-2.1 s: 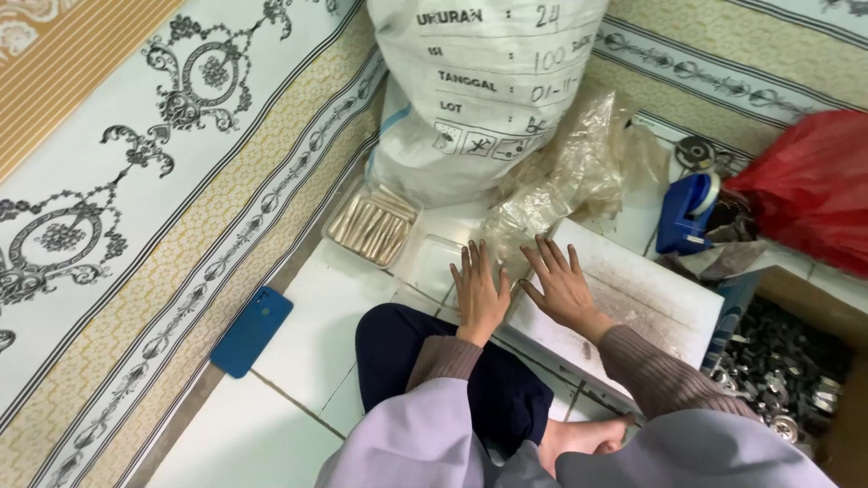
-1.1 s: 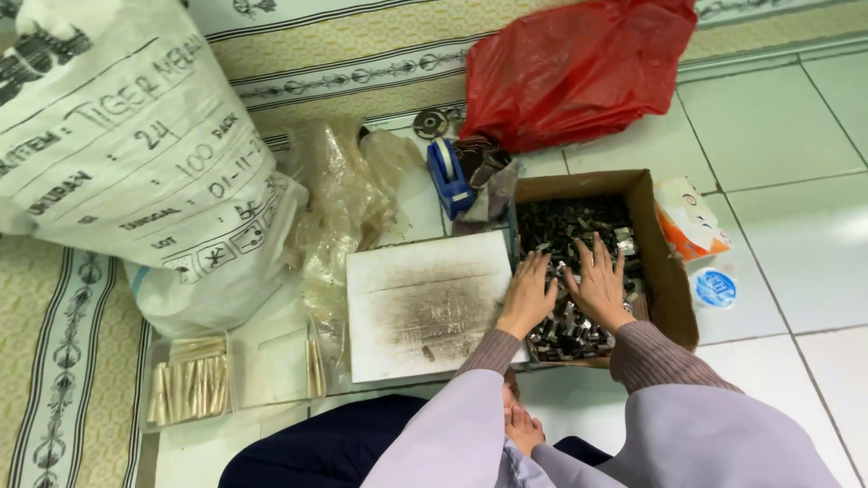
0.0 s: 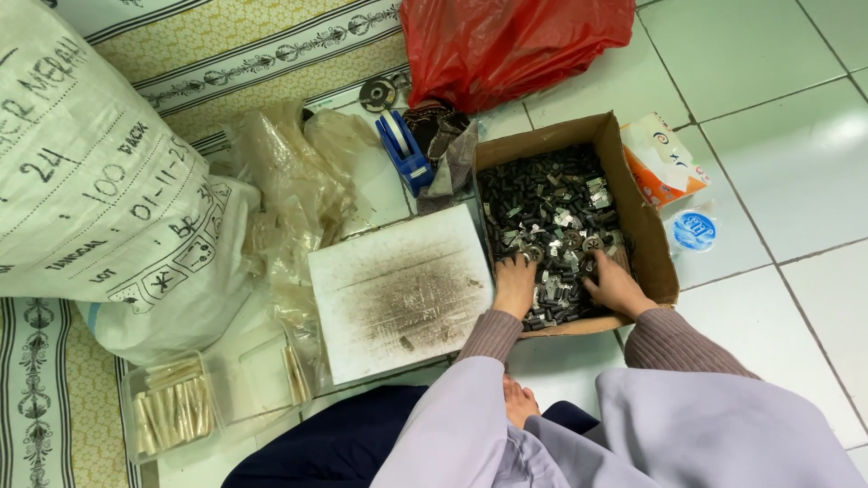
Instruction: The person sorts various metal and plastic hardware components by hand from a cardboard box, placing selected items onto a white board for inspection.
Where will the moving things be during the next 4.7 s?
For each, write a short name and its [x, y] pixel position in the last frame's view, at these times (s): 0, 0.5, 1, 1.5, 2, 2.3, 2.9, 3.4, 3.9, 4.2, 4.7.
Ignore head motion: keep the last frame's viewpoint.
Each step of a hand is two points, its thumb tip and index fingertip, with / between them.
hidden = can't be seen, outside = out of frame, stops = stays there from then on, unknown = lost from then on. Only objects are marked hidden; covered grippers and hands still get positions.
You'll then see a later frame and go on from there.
left hand: [527, 280]/[528, 266] [530, 275]/[531, 262] [530, 270]/[532, 268] [534, 287]/[527, 254] [535, 286]/[532, 267] [537, 297]/[536, 293] [538, 283]/[536, 261] [535, 285]/[532, 269] [535, 288]/[527, 259] [550, 264]/[548, 245] [542, 252]/[543, 237]
right hand: [587, 280]/[592, 256] [572, 290]/[576, 266] [555, 285]/[561, 281] [572, 274]/[578, 248] [556, 277]/[553, 250] [553, 281]/[538, 259] [551, 270]/[546, 248] [544, 270]/[552, 242] [549, 268]/[553, 251] [551, 252]/[552, 244] [562, 246]/[556, 243]

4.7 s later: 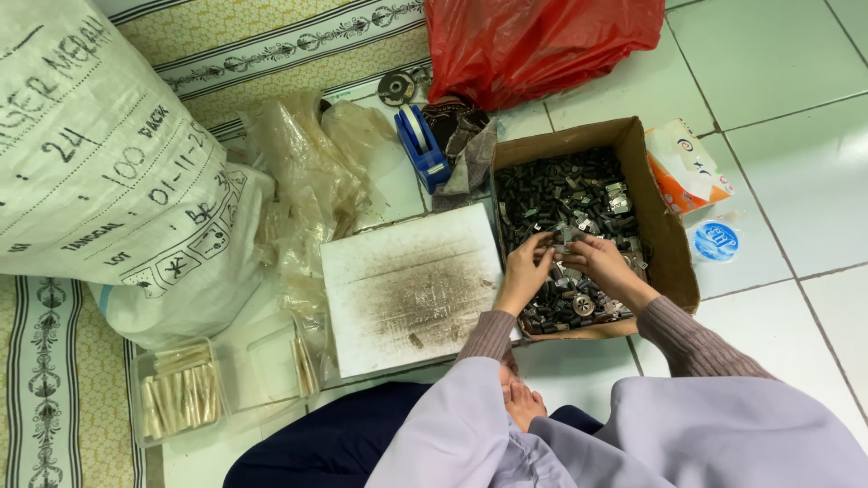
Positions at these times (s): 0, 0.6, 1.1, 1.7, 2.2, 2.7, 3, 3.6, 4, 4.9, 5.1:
small silver metal clip: [562, 241] [539, 245] [529, 240] [435, 290] stops
left hand: [550, 251]/[552, 236] [543, 249]/[544, 234] [528, 244]/[519, 230] [432, 291]/[431, 286] [440, 296]/[435, 285] [543, 265]/[548, 244] [539, 276]/[541, 258] [543, 273]/[543, 270] [543, 268]/[543, 266] [551, 247]/[542, 230] [554, 250]/[552, 240]
right hand: [570, 245]/[564, 242] [563, 254]/[574, 229] [543, 242]/[537, 232] [465, 286]/[463, 277] [464, 278]/[460, 266] [556, 242]/[555, 232] [554, 267]/[555, 251] [552, 264]/[554, 250] [550, 259]/[554, 248] [562, 248]/[560, 243] [558, 249]/[558, 245]

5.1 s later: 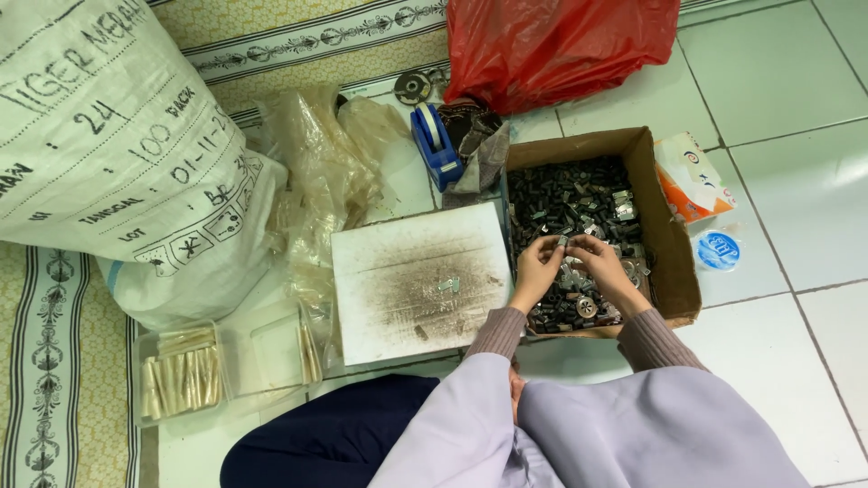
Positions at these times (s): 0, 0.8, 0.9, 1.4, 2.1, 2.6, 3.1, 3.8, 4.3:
small silver metal clip: [563, 241] [468, 276] [466, 279] [462, 284] stops
left hand: [562, 249]/[560, 239] [443, 282]/[440, 276] [434, 289]/[430, 283] [440, 296]/[433, 287] [527, 281]/[526, 263] [542, 291]/[542, 268] [540, 285]/[544, 279] [548, 290]/[544, 275] [563, 269]/[564, 265]
right hand: [566, 249]/[566, 245] [469, 284]/[466, 278] [468, 285]/[465, 279] [464, 286]/[463, 275] [559, 246]/[563, 239] [560, 290]/[558, 264] [562, 291]/[557, 265] [570, 270]/[573, 262] [574, 262]/[579, 253]

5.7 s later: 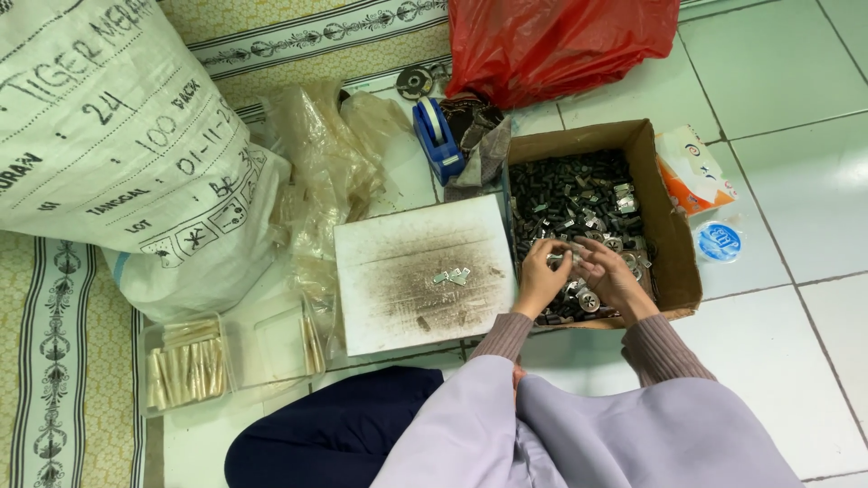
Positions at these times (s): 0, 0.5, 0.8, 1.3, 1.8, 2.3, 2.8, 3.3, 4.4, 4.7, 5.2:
small silver metal clip: [570, 249] [493, 272] [453, 282] [446, 283] [446, 277] [446, 277] [446, 277] [446, 277] [446, 277] [446, 277] hidden
small silver metal clip: hidden hidden hidden hidden hidden hidden hidden hidden [562, 253] [559, 253] [491, 272]
left hand: [568, 253]/[568, 249] [446, 275]/[441, 274] [445, 294]/[442, 284] [440, 287]/[439, 278] [433, 278]/[419, 261] [551, 287]/[549, 267] [557, 295]/[543, 277] [546, 284]/[544, 280] [556, 259]/[555, 252] [559, 262]/[553, 250] [482, 283]/[472, 258]
right hand: [582, 252]/[578, 234] [499, 272]/[497, 268] [466, 278]/[461, 273] [465, 302]/[453, 282] [506, 270]/[501, 255] [571, 282]/[573, 271] [565, 299]/[573, 280] [569, 283]/[573, 269] [574, 260]/[571, 251] [572, 249]/[573, 244] [503, 267]/[502, 260]

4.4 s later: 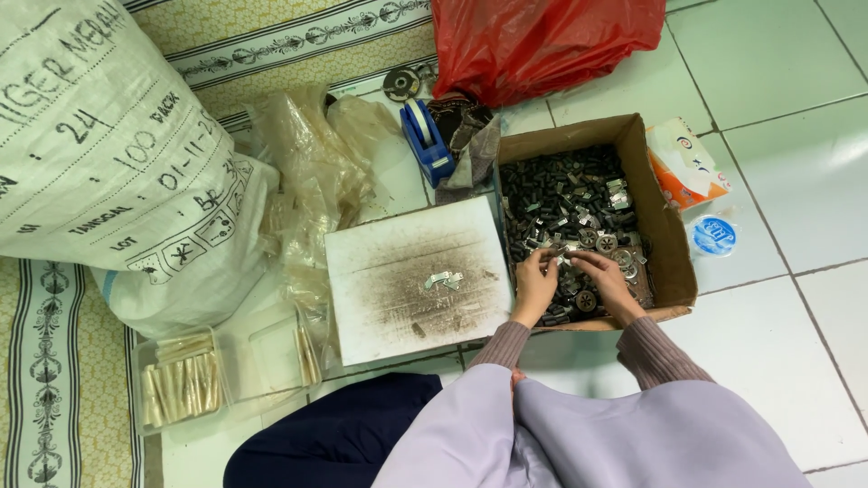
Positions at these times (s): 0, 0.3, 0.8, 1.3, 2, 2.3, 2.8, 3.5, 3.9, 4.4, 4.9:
small silver metal clip: [560, 253] [557, 254] [489, 276] [437, 290] stops
left hand: [555, 259]/[554, 253] [557, 263]/[552, 251] [480, 288]/[469, 263] [430, 298]/[430, 286] [425, 294]/[407, 273] [549, 279]/[547, 253] [537, 303]/[539, 279] [537, 286]/[533, 270] [536, 300]/[535, 283] [553, 266]/[546, 262] [560, 272]/[555, 268]
right hand: [573, 260]/[570, 251] [571, 249]/[572, 244] [501, 270]/[500, 263] [453, 297]/[449, 288] [504, 248]/[506, 240] [568, 257]/[570, 249] [548, 295]/[560, 272] [556, 284]/[565, 271] [554, 296]/[568, 277] [566, 269]/[563, 265] [572, 260]/[570, 256]

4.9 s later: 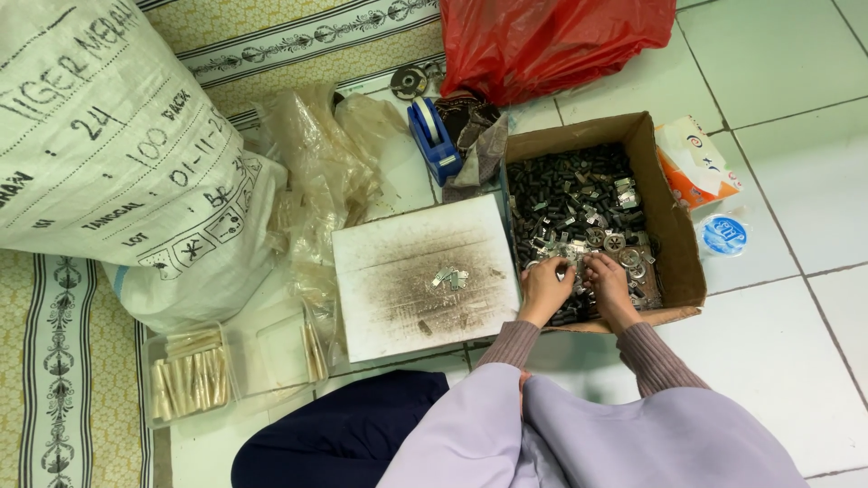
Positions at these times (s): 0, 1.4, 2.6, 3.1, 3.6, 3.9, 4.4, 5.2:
small silver metal clip: [572, 262] [468, 276] [443, 277] [443, 277] [443, 277] [443, 277] [443, 277] hidden
small flat gray metal piece: hidden hidden hidden hidden hidden hidden [568, 272] [458, 273]
left hand: [573, 269]/[568, 265] [475, 276]/[471, 275] [440, 293]/[434, 288] [570, 295]/[569, 284] [556, 304]/[551, 300] [554, 300]/[555, 297] [556, 291]/[557, 282] [457, 284]/[453, 277]
right hand: [586, 257]/[583, 253] [521, 273]/[518, 263] [494, 261]/[492, 244] [577, 291]/[584, 281] [565, 297]/[576, 285] [577, 283]/[580, 269] [577, 279]/[571, 271] [462, 279]/[458, 271]

